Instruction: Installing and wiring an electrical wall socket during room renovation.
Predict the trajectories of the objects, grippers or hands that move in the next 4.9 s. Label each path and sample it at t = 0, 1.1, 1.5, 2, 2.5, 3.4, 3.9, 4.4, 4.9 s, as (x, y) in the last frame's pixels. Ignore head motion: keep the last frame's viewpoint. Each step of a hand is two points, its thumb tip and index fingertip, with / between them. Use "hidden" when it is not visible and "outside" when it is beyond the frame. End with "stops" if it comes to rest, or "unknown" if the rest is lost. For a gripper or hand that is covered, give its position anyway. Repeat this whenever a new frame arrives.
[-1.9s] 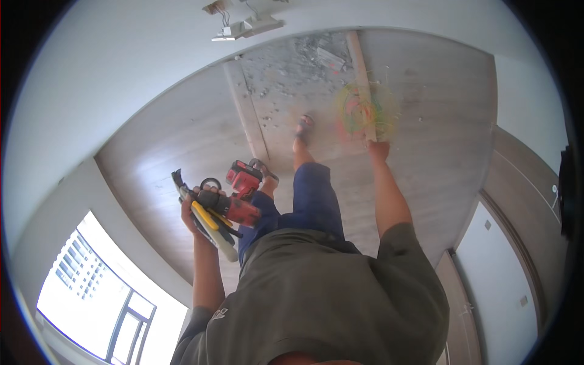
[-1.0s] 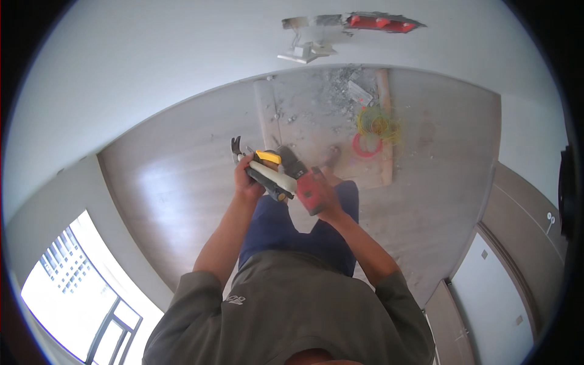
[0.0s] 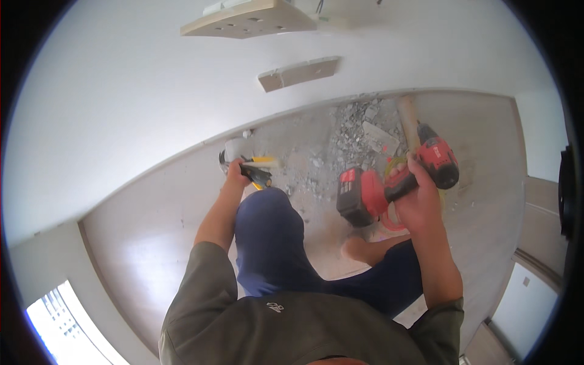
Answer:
red and black cordless drill: (411, 178) (374, 208) (377, 204) (351, 185) (335, 189) (337, 187) (320, 180) (318, 185) (300, 180)
claw hammer: (226, 162) (219, 185) (217, 195) stops
right hand: (411, 161)/(411, 156) (380, 186)/(382, 180) (378, 184)/(383, 177) (348, 163)/(351, 163) (324, 170)/(327, 168) (325, 190)/(330, 185) (308, 186)/(316, 175) (312, 188)/(319, 171) (340, 193)/(339, 172)

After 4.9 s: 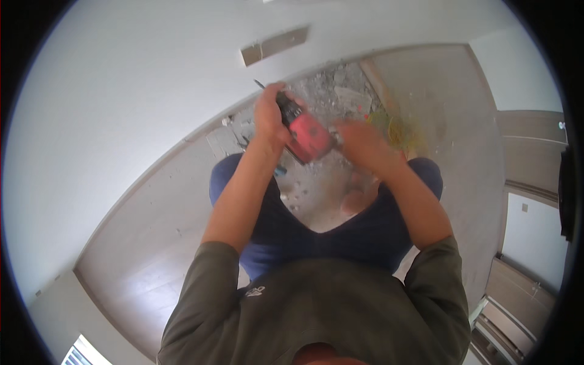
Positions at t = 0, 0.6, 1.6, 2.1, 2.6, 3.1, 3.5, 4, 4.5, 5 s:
red and black cordless drill: (306, 132) (197, 146) (168, 195) stops
blue and yellow screwdriver: (279, 170) (279, 170) (279, 170) (279, 170) (279, 170) (279, 170) (279, 170) (270, 147) (274, 47) (238, 52)
left hand: (281, 82)/(285, 84) (153, 149)/(156, 145) (146, 226)/(156, 212) (200, 199)/(204, 199) (239, 193)/(240, 193) (221, 203)/(224, 201) (184, 195)/(186, 190) (233, 106)/(233, 105) (279, 36)/(292, 32) (260, 35)/(267, 32)
right hand: (341, 144)/(336, 125) (366, 157)/(360, 131) (408, 241)/(419, 247) (396, 240)/(406, 247) (413, 261)/(423, 267) (403, 271)/(402, 273) (283, 147)/(285, 144) (275, 149)/(276, 140) (312, 44)/(297, 32) (281, 33)/(270, 29)

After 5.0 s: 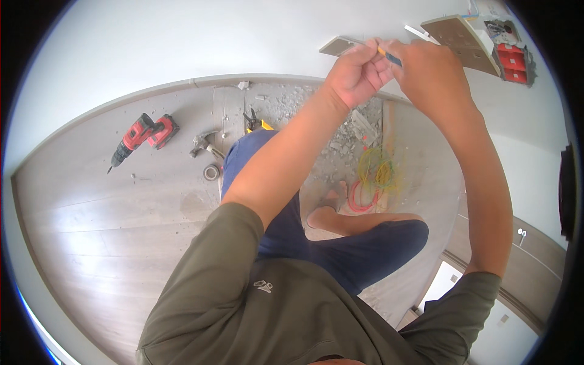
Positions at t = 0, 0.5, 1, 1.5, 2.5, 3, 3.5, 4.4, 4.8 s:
blue and yellow screwdriver: (388, 56) (372, 44) (374, 30) (373, 37) (380, 57) (374, 57) (370, 35) (410, 82) (429, 114)
left hand: (372, 41)/(382, 45) (364, 37)/(378, 46) (367, 31)/(380, 37) (363, 24)/(380, 25) (365, 35)/(384, 43) (369, 42)/(389, 55) (365, 35)/(371, 54) (375, 23)/(377, 6) (384, 76)/(399, 57)
right hand: (405, 62)/(394, 49) (389, 54)/(391, 54) (387, 35)/(394, 37) (397, 42)/(398, 38) (407, 65)/(392, 54) (401, 77)/(390, 59) (398, 47)/(386, 41) (387, 87)/(389, 66) (409, 94)/(409, 81)

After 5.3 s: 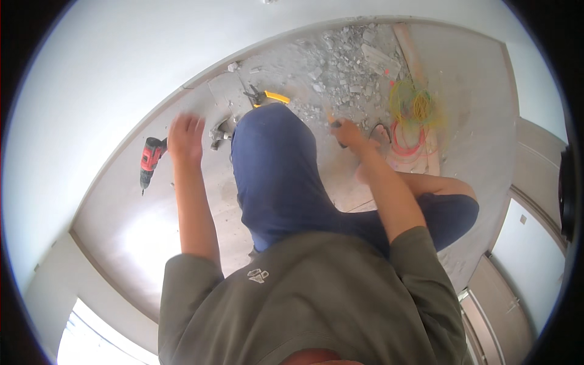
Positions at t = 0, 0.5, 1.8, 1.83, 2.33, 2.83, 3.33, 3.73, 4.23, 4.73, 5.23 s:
red and black cordless drill: (152, 155) (163, 146) (325, 65) (326, 65) (302, 60) (302, 60) (300, 64) (310, 68) (328, 55) (329, 53) (332, 52)
blue and yellow screwdriver: (336, 126) (330, 154) stops
left hand: (184, 120)/(187, 114) (129, 171)/(142, 162) (286, 16)/(298, 17) (284, 16)/(297, 16) (269, 11)/(278, 7) (270, 9)/(277, 7) (267, 9)/(274, 6) (274, 2)/(282, 2) (278, 1)/(277, 4) (277, 5)/(267, 7) (276, 5)/(267, 6)
right hand: (327, 132)/(333, 128) (323, 131)/(325, 121) (307, 78)/(317, 60) (306, 77)/(315, 60) (296, 71)/(296, 54) (285, 77)/(285, 64) (287, 80)/(285, 68) (300, 82)/(298, 68) (309, 68)/(313, 55) stops

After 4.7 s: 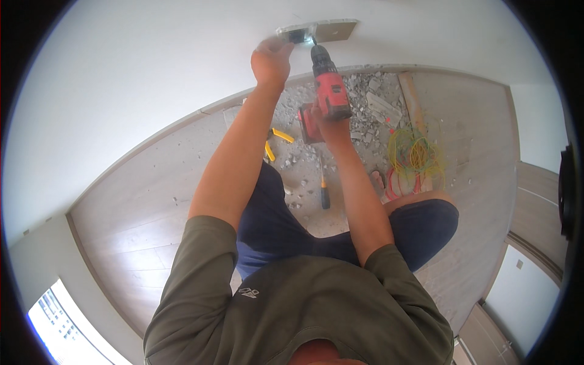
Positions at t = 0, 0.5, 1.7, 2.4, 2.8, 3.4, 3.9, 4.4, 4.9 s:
red and black cordless drill: (329, 96) (332, 95) (338, 105) (331, 116) (333, 117) (322, 132) (304, 140) stops
left hand: (290, 46)/(282, 46) (290, 46)/(282, 46) (292, 50)/(279, 41) (289, 45)/(293, 49) (290, 47)/(297, 52) (291, 47)/(280, 46) (290, 48)/(286, 44) (292, 46)/(286, 43) (288, 28)/(297, 40)
right hand: (315, 108)/(317, 100) (314, 109)/(319, 97) (318, 120)/(321, 106) (317, 128)/(321, 124) (319, 128)/(324, 121) (308, 142)/(319, 127) (300, 149)/(311, 133) (304, 153)/(315, 133) (345, 108)/(343, 105)

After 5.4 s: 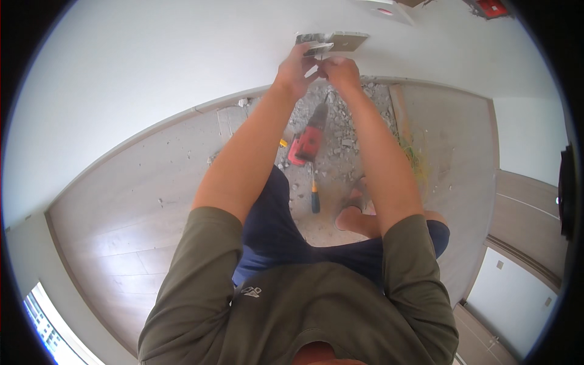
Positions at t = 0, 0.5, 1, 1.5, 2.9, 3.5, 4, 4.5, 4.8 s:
left hand: (307, 44)/(311, 48) (304, 46)/(309, 47) (294, 44)/(307, 50) (301, 46)/(309, 52) (294, 57)/(307, 59) (205, 168)/(211, 167) (289, 82)/(295, 82) (311, 66)/(312, 64) (297, 66)/(294, 63)
right hand: (322, 61)/(322, 68) (339, 55)/(334, 53) (330, 52)/(327, 46) (301, 61)/(296, 66) (314, 65)/(315, 55) (311, 165)/(317, 150) (315, 151)/(317, 138) (321, 79)/(316, 82) (329, 64)/(326, 71)

